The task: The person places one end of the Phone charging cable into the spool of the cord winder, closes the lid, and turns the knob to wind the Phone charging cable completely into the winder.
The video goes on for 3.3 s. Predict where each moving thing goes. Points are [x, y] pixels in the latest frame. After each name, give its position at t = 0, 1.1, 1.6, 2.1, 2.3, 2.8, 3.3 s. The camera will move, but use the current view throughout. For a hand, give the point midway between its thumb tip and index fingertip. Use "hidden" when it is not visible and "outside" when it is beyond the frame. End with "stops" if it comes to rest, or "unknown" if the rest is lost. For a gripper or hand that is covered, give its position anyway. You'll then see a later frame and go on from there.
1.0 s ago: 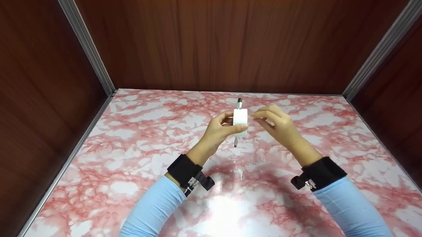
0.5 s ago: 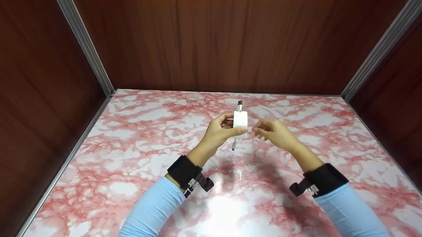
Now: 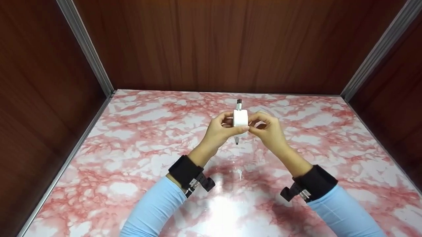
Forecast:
white cord winder with charging cable: [241, 122] [239, 121] [236, 121] [237, 120] [237, 118] [237, 121] [237, 140]
left hand: [245, 119] [243, 117] [241, 118] [241, 117] [241, 116] [241, 119] [241, 139]
right hand: [249, 123] [251, 121] [246, 123] [247, 121] [248, 119] [264, 119] [268, 123]

